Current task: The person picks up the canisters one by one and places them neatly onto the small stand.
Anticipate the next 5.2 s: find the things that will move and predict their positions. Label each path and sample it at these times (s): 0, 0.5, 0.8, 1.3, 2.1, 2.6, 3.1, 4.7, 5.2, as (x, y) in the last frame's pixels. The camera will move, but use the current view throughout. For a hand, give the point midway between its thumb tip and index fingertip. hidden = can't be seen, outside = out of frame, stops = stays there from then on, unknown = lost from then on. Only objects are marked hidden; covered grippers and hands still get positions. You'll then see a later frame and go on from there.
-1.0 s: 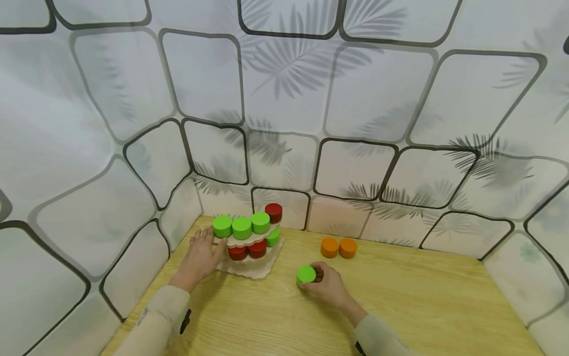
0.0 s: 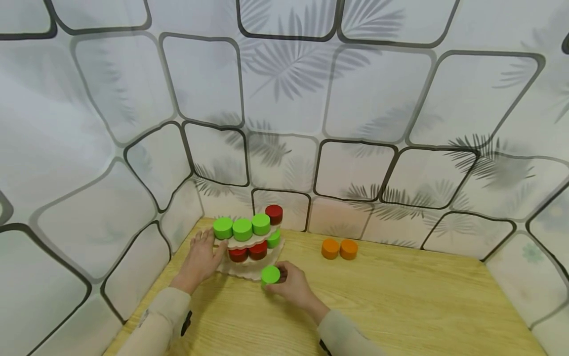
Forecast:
green round canister: (270, 277) (260, 275) (257, 274) (253, 273) (246, 271) stops
right hand: (269, 276) (259, 277) (255, 275) (252, 274) (252, 279) (248, 278) (248, 279) (328, 251) (335, 250)

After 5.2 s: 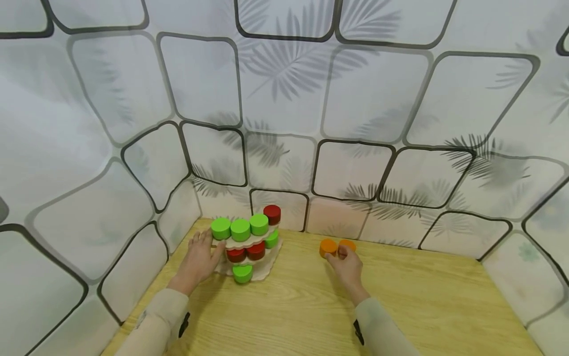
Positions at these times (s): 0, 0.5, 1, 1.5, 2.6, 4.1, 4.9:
orange round canister: (327, 247) (328, 247) (329, 247) (328, 247) (292, 259) (265, 266) (262, 265)
right hand: (333, 250) (331, 247) (329, 246) (328, 246) (291, 259) (264, 264) (259, 265)

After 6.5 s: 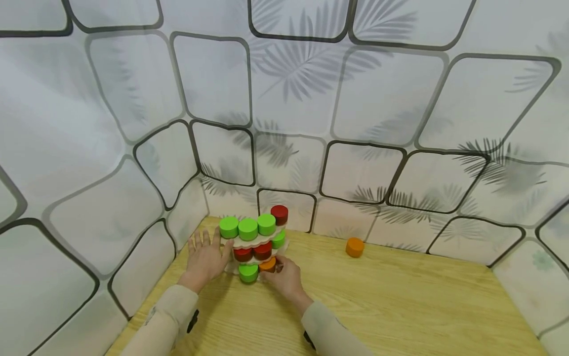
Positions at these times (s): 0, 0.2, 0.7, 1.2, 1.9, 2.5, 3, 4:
right hand: (265, 265) (269, 264) (302, 254) (337, 247) (356, 244) stops

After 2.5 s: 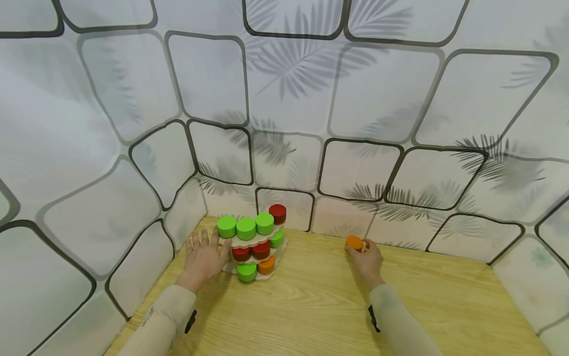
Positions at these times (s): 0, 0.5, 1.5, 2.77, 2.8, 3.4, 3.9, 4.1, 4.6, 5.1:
orange round canister: (354, 244) (354, 244) (354, 244) (306, 250) (305, 250) (289, 252) (283, 252) stops
right hand: (357, 243) (355, 242) (353, 244) (305, 249) (304, 249) (288, 252) (280, 251) stops

